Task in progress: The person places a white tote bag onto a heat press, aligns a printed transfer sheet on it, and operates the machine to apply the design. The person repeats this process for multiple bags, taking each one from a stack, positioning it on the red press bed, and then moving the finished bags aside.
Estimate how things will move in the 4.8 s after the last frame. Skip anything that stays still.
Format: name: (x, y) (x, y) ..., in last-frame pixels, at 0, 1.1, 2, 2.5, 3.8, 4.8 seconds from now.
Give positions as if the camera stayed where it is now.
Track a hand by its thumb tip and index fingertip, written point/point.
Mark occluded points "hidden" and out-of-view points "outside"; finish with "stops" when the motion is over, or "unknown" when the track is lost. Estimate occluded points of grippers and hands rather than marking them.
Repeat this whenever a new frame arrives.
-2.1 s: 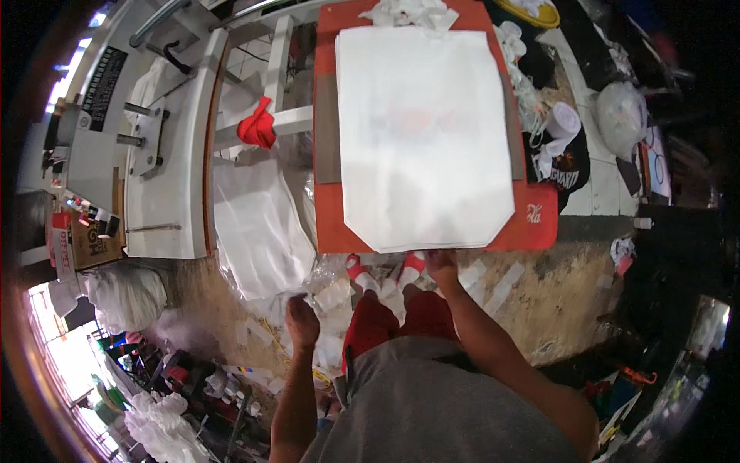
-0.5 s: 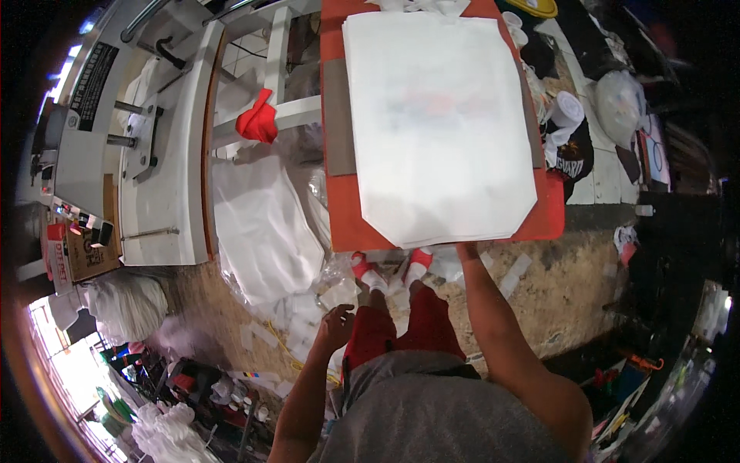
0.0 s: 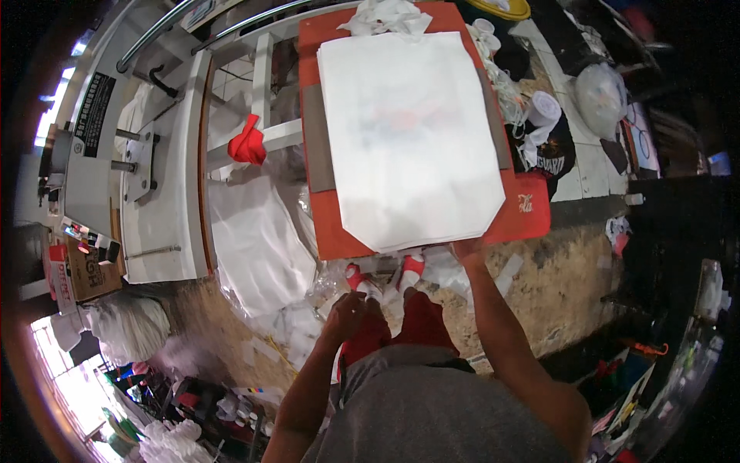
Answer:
printed DepED transfer sheet: hidden (378, 255) (407, 119) (401, 119) (403, 120) (412, 116)
left hand: (364, 307)/(363, 296) (416, 282)/(412, 274) (346, 134)/(341, 127) (367, 144)/(358, 116) (362, 148)/(357, 121) (152, 227)/(136, 222)
right hand: (453, 235)/(459, 226) (402, 320)/(400, 312) (485, 179)/(487, 173) (439, 123)/(443, 95) (443, 134)/(449, 107) (501, 153)/(512, 129)

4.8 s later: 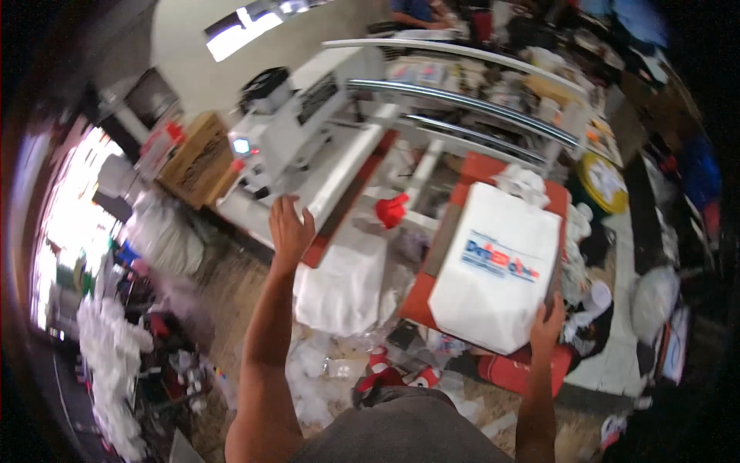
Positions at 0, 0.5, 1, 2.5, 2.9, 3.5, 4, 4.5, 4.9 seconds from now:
white heat press head: (295, 156) (304, 158) (379, 188) (488, 223) (423, 186) (423, 186) (423, 186) (506, 214) (504, 238)
printed DepED transfer sheet: hidden hidden (288, 191) (288, 191) (288, 191) (291, 191) (203, 174) hidden hidden
left hand: (305, 213)/(297, 201) (273, 209)/(267, 198) (359, 244)/(353, 241) (311, 279)/(315, 273) (296, 227)/(296, 218) (321, 219)/(321, 209) (235, 172)/(236, 176) (269, 328)/(264, 333) (276, 312)/(274, 320)
right hand: (541, 307)/(556, 293) (527, 308)/(545, 298) (527, 308)/(541, 299) (485, 301)/(501, 297) (450, 300)/(458, 285) (314, 247)/(322, 231) (351, 256)/(358, 244) (518, 313)/(534, 316) (394, 292)/(401, 288)

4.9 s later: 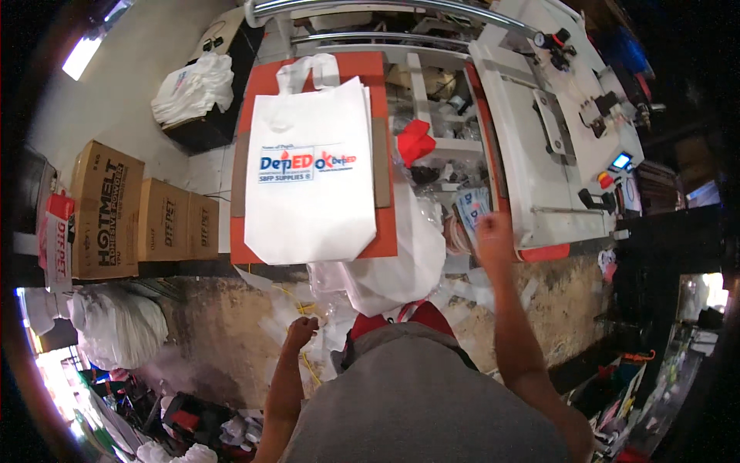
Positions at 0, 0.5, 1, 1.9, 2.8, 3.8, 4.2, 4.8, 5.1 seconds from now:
white tote bag: hidden (377, 249) (376, 256) (348, 277) (272, 418) (382, 440) (419, 335) hidden (312, 153)
white tote bag: (399, 269) (388, 249) (388, 255) (401, 260) (396, 282) (381, 280) stops
left hand: (317, 319)/(316, 327) (318, 399)/(315, 403) (345, 376)/(338, 377) (328, 320)/(320, 307) (244, 450)/(243, 441) (381, 429)/(393, 406) (369, 393)/(376, 381) unknown
right hand: (482, 226)/(489, 219) (407, 250)/(428, 238) (407, 247)/(423, 237) (428, 288)/(433, 284) (443, 270)/(448, 261) (422, 292)/(421, 298) (488, 349)/(486, 315) unknown

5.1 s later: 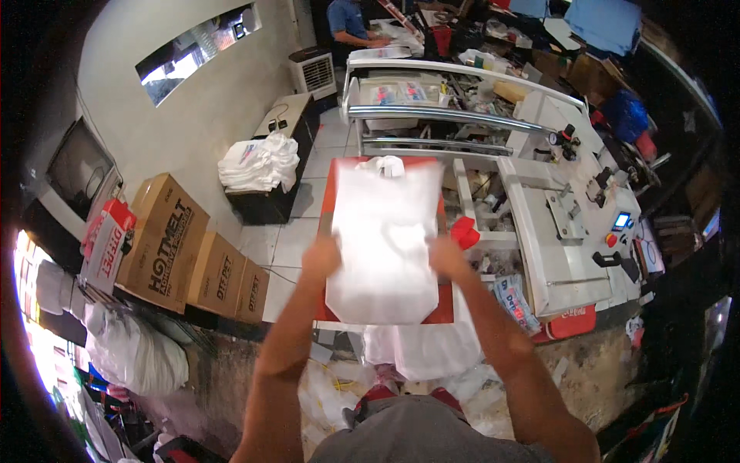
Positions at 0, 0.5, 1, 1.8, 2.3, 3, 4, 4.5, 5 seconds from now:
printed DepED transfer sheet: hidden hidden hidden hidden hidden (499, 351) (368, 238) (366, 237) (373, 239)
white tote bag: (385, 241) (380, 256) stops
left hand: (327, 241)/(327, 229) (334, 286)/(332, 267) (368, 236)/(364, 214) (313, 420)/(309, 419) (329, 444)/(325, 446) (474, 371)/(470, 357) (341, 240)/(335, 232) (346, 271)/(341, 253) (346, 271)/(344, 254)
right hand: (427, 242)/(426, 234) (427, 283)/(427, 267) (387, 238)/(389, 218) (505, 366)/(506, 368) (527, 332)/(529, 331) (502, 376)/(496, 375) (404, 274)/(409, 254) stops

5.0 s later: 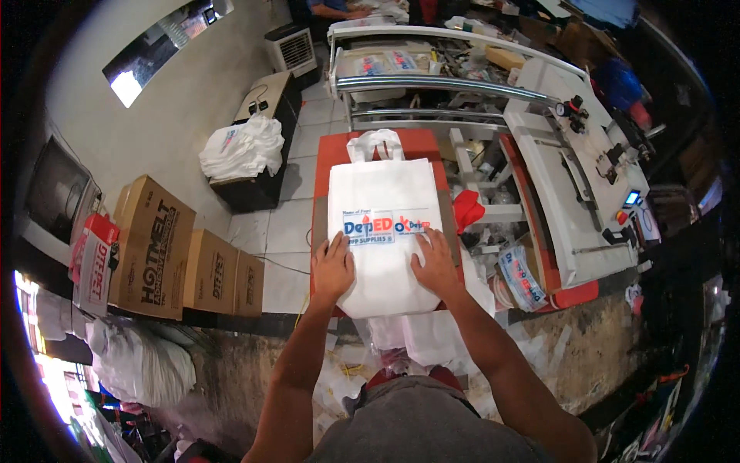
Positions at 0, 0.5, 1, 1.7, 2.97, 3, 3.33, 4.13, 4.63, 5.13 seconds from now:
white heat press head: (584, 191) (583, 184) (572, 185) (461, 193) (398, 177) stops
printed DepED transfer sheet: hidden hidden hidden (578, 225) (573, 214) (571, 214) (601, 217) hidden hidden hidden
printed DepED transfer sheet: (385, 228) (373, 237) (373, 237) (373, 237) hidden hidden hidden hidden hidden hidden
white tote bag: (437, 336) (437, 336) (437, 336) (437, 336) (437, 336) (437, 336) (437, 336) (430, 312) (438, 307) (513, 351)
left hand: (348, 257)/(345, 238) (277, 301)/(271, 291) (294, 337)/(292, 331) (310, 352)/(309, 352) (440, 409)/(435, 407) (440, 406)/(436, 405) (443, 409)/(442, 411) (454, 458)/(452, 457) outside (478, 369)/(461, 354)
right hand: (416, 257)/(421, 234) (598, 237)/(609, 229) (590, 238)/(597, 232) (469, 260)/(471, 250) (581, 204)/(583, 200) (580, 204)/(582, 199) (573, 228)/(575, 225) (466, 303)/(478, 293) (478, 290)/(479, 288) (561, 324)/(557, 302)

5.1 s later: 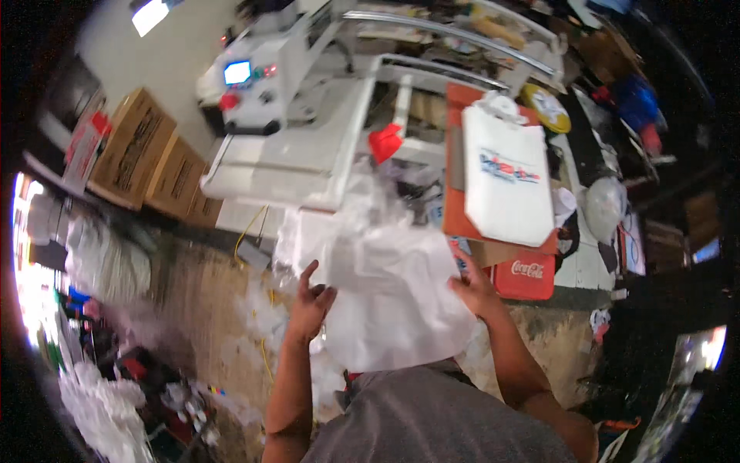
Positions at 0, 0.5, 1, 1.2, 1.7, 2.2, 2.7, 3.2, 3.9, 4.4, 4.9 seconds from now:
white tote bag: (391, 295) (625, 71) (503, 177) (507, 176) (508, 176) (499, 175) (504, 178) stops
left hand: (325, 284)/(319, 267) outside (460, 179)/(458, 164) (464, 181)/(461, 165) (491, 163)/(491, 143) (487, 122)/(494, 109) (486, 154)/(486, 147) (512, 113)/(506, 110) (474, 173)/(472, 150) (474, 175)/(471, 155) (467, 165)/(459, 144)
right hand: (450, 278)/(454, 252) (692, 140)/(702, 127) (531, 204)/(530, 193) (534, 206)/(534, 195) (522, 169)/(526, 155) (515, 171)/(519, 155) (517, 171)/(523, 155) (519, 172)/(523, 157) (517, 171)/(524, 156) (520, 174)/(527, 160) (533, 184)/(541, 172)

